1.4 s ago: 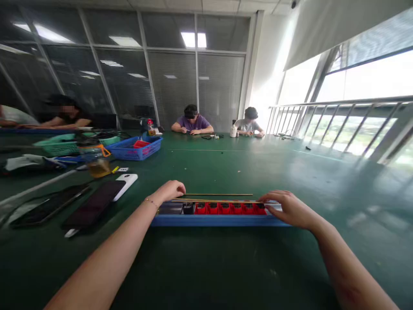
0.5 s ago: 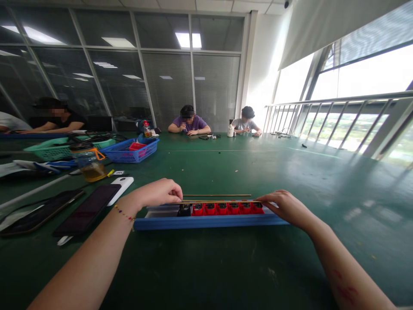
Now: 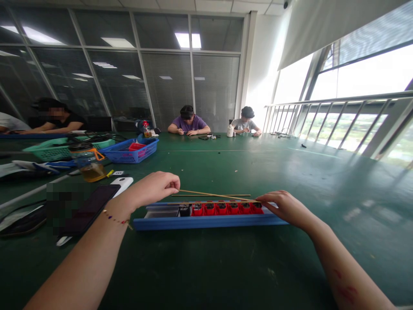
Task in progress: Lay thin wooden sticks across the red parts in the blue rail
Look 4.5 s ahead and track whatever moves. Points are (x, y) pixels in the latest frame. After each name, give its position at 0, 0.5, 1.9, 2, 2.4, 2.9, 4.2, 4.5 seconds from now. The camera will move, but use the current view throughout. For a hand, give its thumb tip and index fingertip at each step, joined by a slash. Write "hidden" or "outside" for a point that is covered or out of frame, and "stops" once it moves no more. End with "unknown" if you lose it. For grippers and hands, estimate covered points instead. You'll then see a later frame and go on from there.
thin wooden stick: (212, 195) (212, 195) (212, 195) (212, 195) (212, 195) (212, 195) (217, 177) (219, 195)
thin wooden stick: (217, 195) (214, 194) (216, 197) (216, 198) (216, 196) (215, 196) (218, 178) (219, 197)
thin wooden stick: (221, 202) (221, 202) (224, 196) (227, 186) (223, 195) (217, 196) (219, 178) (220, 197)
left hand: (178, 190)/(177, 193) (176, 187)/(174, 189) (182, 197)/(183, 195) (182, 197)/(182, 196) (182, 196)/(182, 196) (182, 198)/(181, 197) (180, 181)/(184, 182) (182, 198)/(185, 191)
right hand: (265, 203)/(256, 202) (266, 202)/(259, 202) (269, 198)/(263, 196) (274, 195)/(267, 193) (268, 195)/(262, 196) (252, 194)/(249, 197) (255, 180)/(250, 180) (261, 198)/(254, 191)

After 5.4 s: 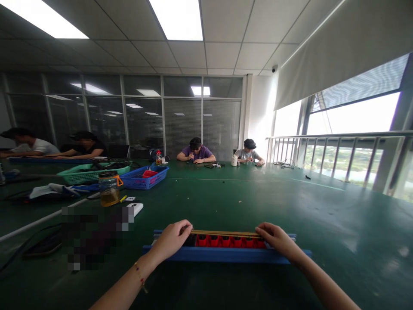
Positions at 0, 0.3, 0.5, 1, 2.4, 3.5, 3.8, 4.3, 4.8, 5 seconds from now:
thin wooden stick: (224, 232) (225, 232) (224, 233) (224, 233) (223, 231) (217, 208) (218, 221) (220, 224) stops
left hand: (193, 226)/(194, 231) (192, 226)/(193, 235) (192, 225)/(193, 234) (192, 226)/(192, 237) (193, 228)/(193, 228) (184, 204)/(184, 205) (190, 220)/(189, 223) (188, 223)/(190, 224) stops
right hand: (257, 228)/(257, 234) (258, 228)/(258, 237) (258, 228)/(258, 237) (259, 229)/(257, 237) (256, 230)/(256, 232) (265, 231)/(261, 226) (265, 239)/(256, 233) (256, 239)/(252, 235) (256, 237)/(256, 239) (255, 238)/(256, 240)

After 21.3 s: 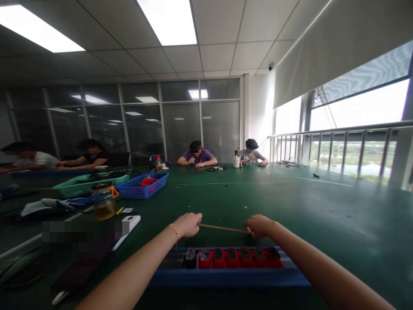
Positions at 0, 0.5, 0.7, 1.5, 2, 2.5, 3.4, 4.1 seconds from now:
thin wooden stick: (223, 228) (229, 235) (231, 245) (229, 250) (224, 250) (223, 236) stops
thin wooden stick: (223, 228) (229, 235) (231, 246) (229, 253) (219, 254) stops
thin wooden stick: (223, 229) (230, 236) (232, 246) (231, 253) (225, 253) (225, 253) (228, 250) (230, 240)
left hand: (194, 226)/(198, 226) (202, 240)/(202, 236) (199, 238)/(199, 239) (197, 246)/(199, 250) (188, 248)/(186, 255) (186, 225)/(186, 226) (190, 239)/(190, 240) (190, 232)/(187, 239)
right hand: (256, 236)/(250, 234) (274, 238)/(261, 233) (268, 247)/(259, 239) (263, 245)/(265, 253) (264, 252)/(257, 245) (264, 252)/(256, 235) (269, 254)/(263, 253) (264, 235)/(264, 237)

